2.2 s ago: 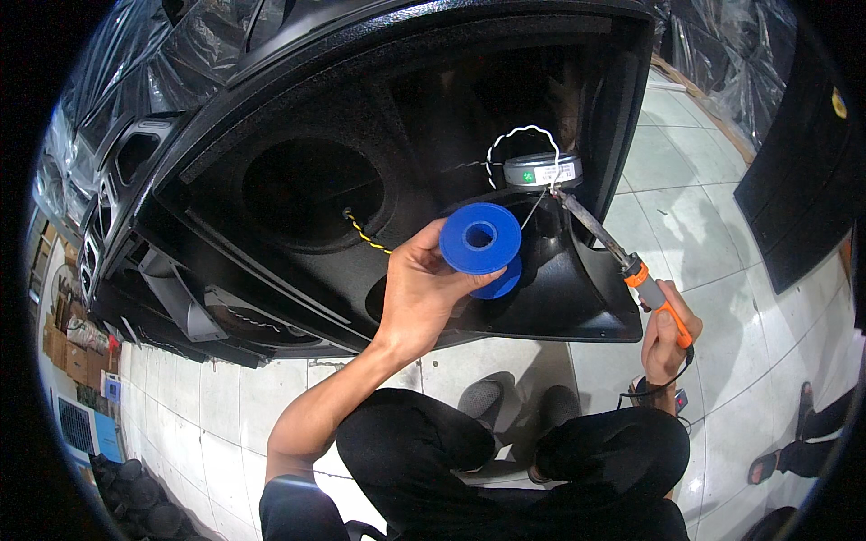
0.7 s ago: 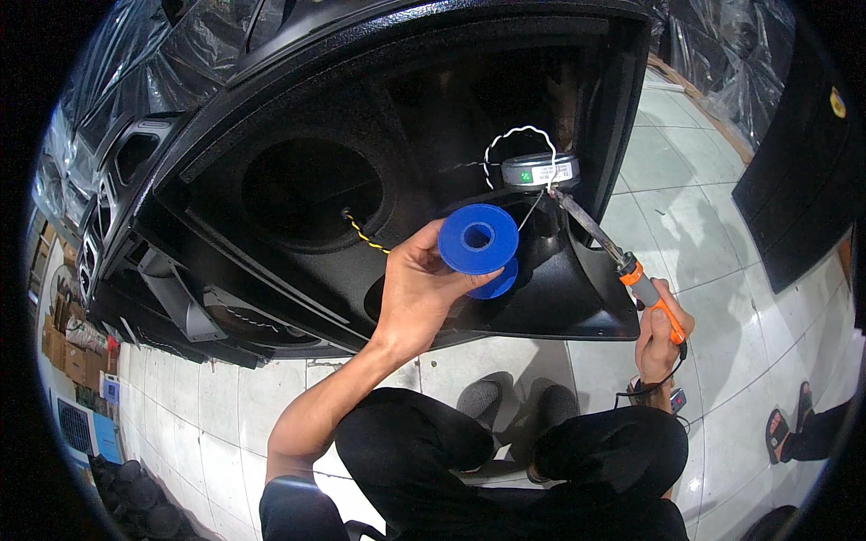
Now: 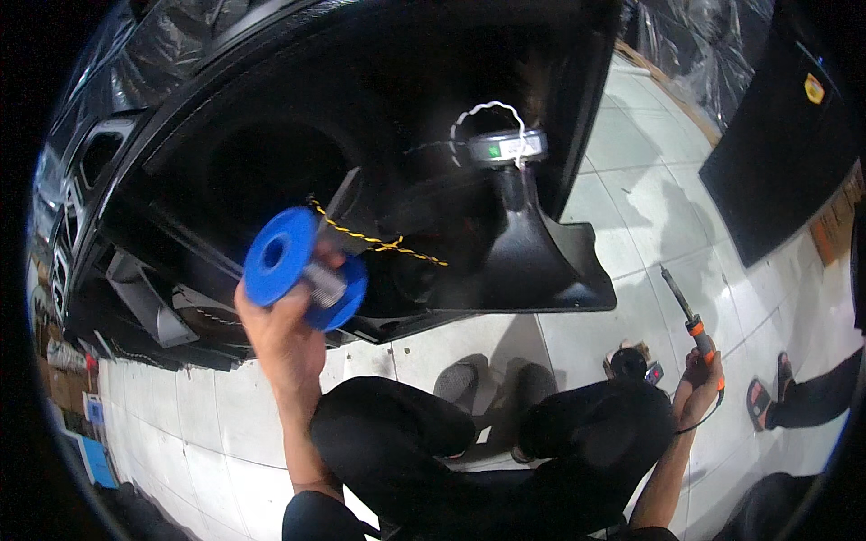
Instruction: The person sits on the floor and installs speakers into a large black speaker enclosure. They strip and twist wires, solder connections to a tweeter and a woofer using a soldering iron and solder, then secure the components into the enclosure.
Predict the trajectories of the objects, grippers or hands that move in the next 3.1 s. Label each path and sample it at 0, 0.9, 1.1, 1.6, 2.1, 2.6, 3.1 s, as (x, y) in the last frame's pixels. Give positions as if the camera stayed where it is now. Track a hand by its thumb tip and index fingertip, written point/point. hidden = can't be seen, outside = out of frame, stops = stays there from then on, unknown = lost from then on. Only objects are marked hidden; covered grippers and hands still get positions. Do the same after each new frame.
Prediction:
orange and grey soldering iron: (695, 329) (637, 383) (630, 380) (622, 379) (609, 379) stops
black horn tweeter: (528, 243) (528, 243) (528, 243) (528, 243) (528, 243) (523, 217) (502, 154)
left hand: (299, 292)/(294, 233) (330, 367)/(330, 365) (340, 382)/(343, 382) (354, 405)/(359, 406) (354, 405)/(360, 405) (316, 328)/(321, 320) (362, 344)/(373, 333)
right hand: (717, 354)/(705, 337) (627, 395)/(636, 384) (613, 393)/(621, 381) (612, 375)/(615, 363) (594, 329)/(592, 273) (609, 255)/(597, 240) (564, 93)/(544, 49)

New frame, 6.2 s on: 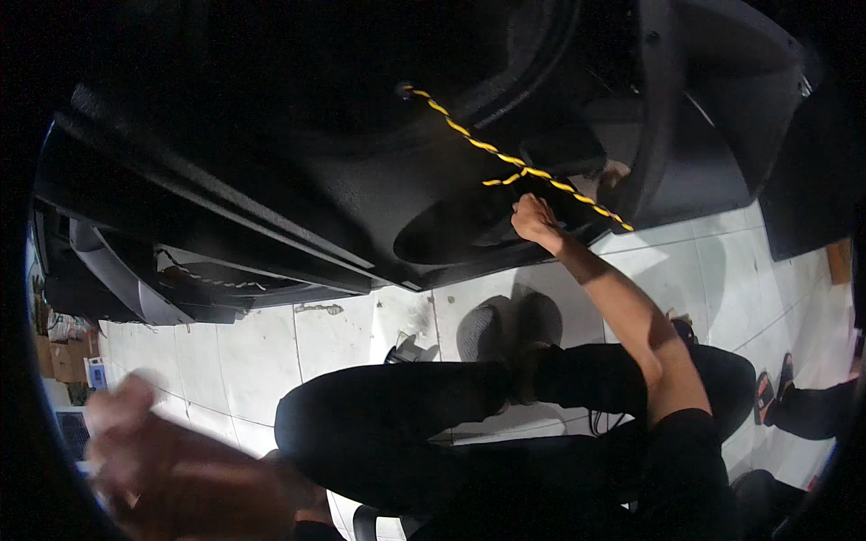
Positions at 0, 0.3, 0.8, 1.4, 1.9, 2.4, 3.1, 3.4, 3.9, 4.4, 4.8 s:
small round woofer: (498, 233) (496, 227) (475, 231) outside outside hidden (626, 508) (584, 431) (543, 381) (566, 400) (572, 410)
left hand: (189, 465)/(161, 383) (354, 323)/(339, 324) (451, 321)/(425, 312) (436, 379)/(503, 368) outside/(567, 447) (568, 461)/(472, 448) (529, 411)/(456, 400) (521, 400)/(457, 371) (503, 385)/(446, 359) (522, 397)/(467, 368) (519, 401)/(471, 370)
right hand: (515, 214)/(521, 213) (514, 213)/(511, 215) (496, 205)/(502, 216) (613, 535)/(655, 508) (652, 509)/(654, 499) (639, 440)/(646, 410) (537, 385)/(536, 355) (506, 368)/(511, 342) (479, 364)/(488, 330) (489, 354)/(489, 343) (500, 349)/(510, 328)

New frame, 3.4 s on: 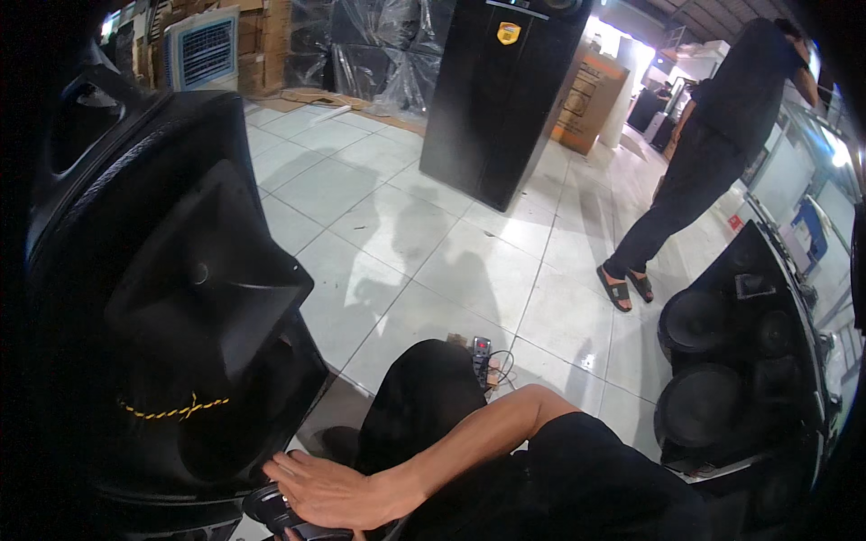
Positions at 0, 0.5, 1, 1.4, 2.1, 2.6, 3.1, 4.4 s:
small round woofer: (291, 517) (281, 508) (299, 509) (311, 513) (310, 510) outside hidden (198, 461)
left hand: (349, 511)/(284, 524) (338, 510)/(283, 522) (351, 508)/(292, 519) (358, 511)/(299, 518) (372, 512)/(303, 518) outside unknown
right hand: (303, 502)/(295, 485) (302, 511)/(290, 486) (302, 500)/(301, 493) (304, 493)/(299, 476) (309, 492)/(297, 474) (304, 534)/(285, 524) (172, 524)/(164, 510) (216, 413)/(215, 399)

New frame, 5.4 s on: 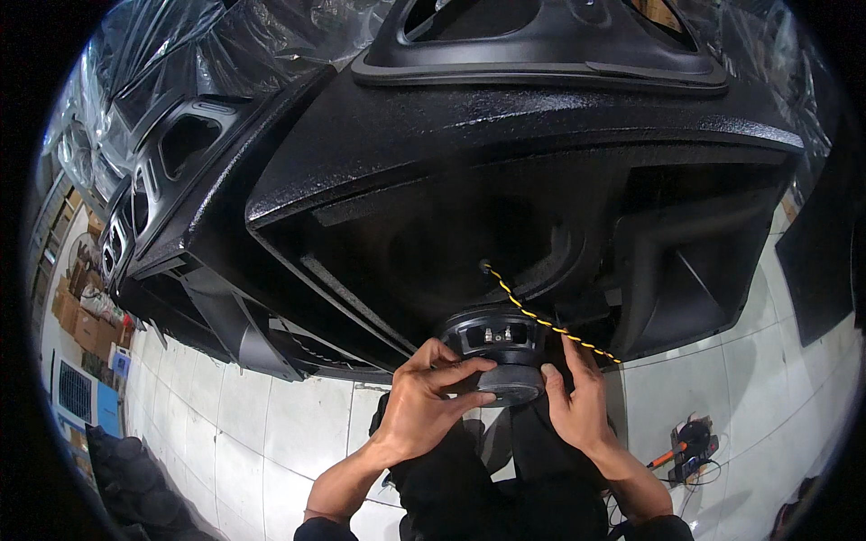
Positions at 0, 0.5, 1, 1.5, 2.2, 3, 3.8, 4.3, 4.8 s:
yellow and black twisted wire: (544, 322) (544, 322) (544, 322) (538, 319) (533, 332) (538, 329) (525, 338) (516, 339) (515, 340)
left hand: (489, 406)/(490, 368) (488, 402)/(491, 366) (494, 399)/(494, 366) (492, 396)/(489, 367) (490, 405)/(478, 379) (547, 368)/(544, 351) (531, 370)/(549, 357) (523, 399)/(529, 367) (519, 404)/(528, 375)
right hand: (541, 372)/(566, 331) (541, 366)/(560, 332) (548, 363)/(569, 331) (602, 371)/(609, 357) (558, 419)/(568, 420) (645, 401)/(653, 389) (552, 403)/(532, 407) (529, 406)/(522, 401) (533, 401)/(527, 400)

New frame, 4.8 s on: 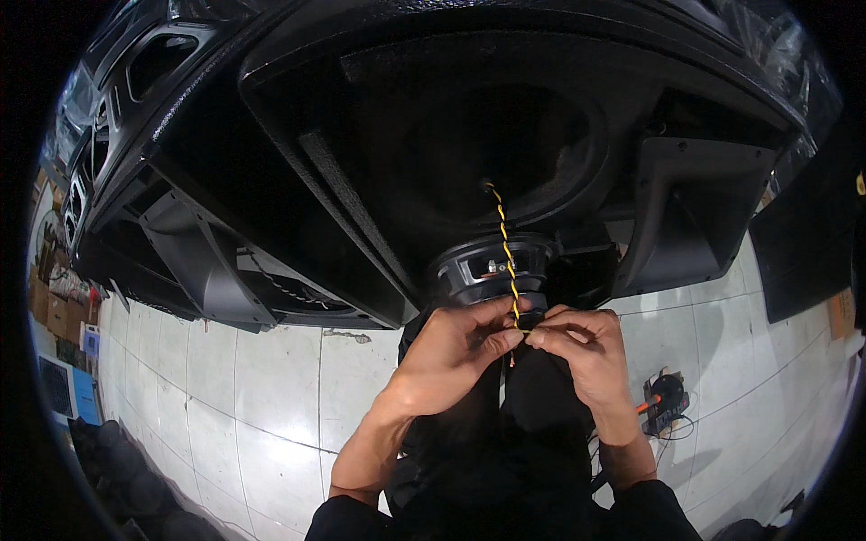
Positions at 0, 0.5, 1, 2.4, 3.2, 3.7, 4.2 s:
yellow and black twisted wire: (511, 270) (510, 269) (504, 268) (485, 264) (466, 233) (482, 233) (487, 232)
left hand: (520, 339)/(527, 308) (519, 337)/(524, 317) (512, 333)/(519, 309) (493, 319)/(499, 312) (488, 280)/(482, 278) (494, 282)/(487, 278) (499, 283)/(493, 273)
right hand: (532, 337)/(525, 335) (554, 371)/(549, 370) (528, 358)/(536, 344) (526, 339)/(532, 327) (529, 259)/(526, 252) (533, 263)/(531, 257) (534, 264)/(533, 256)

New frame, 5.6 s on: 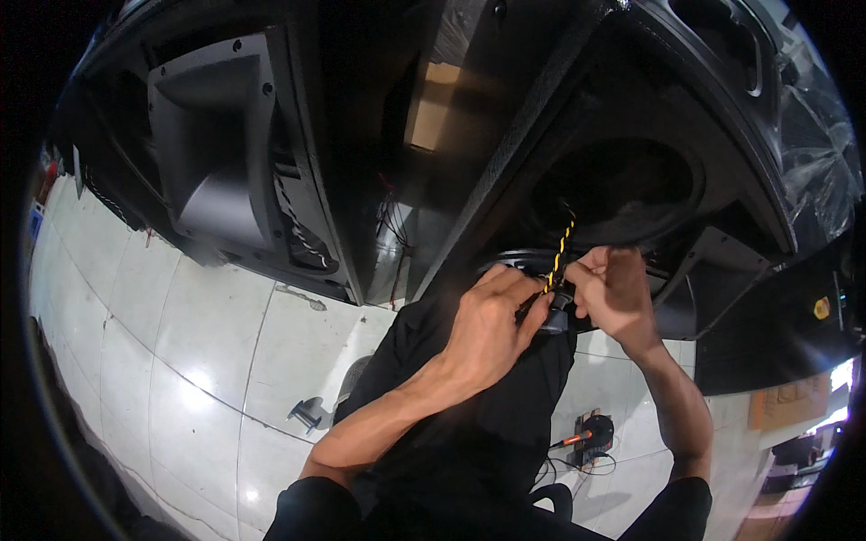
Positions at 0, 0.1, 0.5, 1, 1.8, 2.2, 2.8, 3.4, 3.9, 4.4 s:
yellow and black twisted wire: (558, 257) (560, 253) (559, 255) (558, 254) (558, 253) (557, 253) (549, 252) (535, 247) (530, 244) (524, 249)
left hand: (543, 302)/(540, 288) (543, 302)/(541, 288) (544, 301)/(540, 288) (543, 300)/(541, 286) (543, 300)/(541, 286) (542, 300)/(540, 287) (539, 299)/(533, 289) (533, 299)/(526, 289) (522, 304)/(516, 291) (515, 311)/(509, 296)
right hand: (569, 271)/(571, 285) (572, 271)/(571, 289) (591, 276)/(590, 269) (575, 281)/(576, 277) (586, 287)/(572, 273) (576, 286)/(572, 273) (576, 285)/(567, 273) (568, 291)/(563, 273) (572, 311)/(577, 294) (568, 352)/(574, 339)

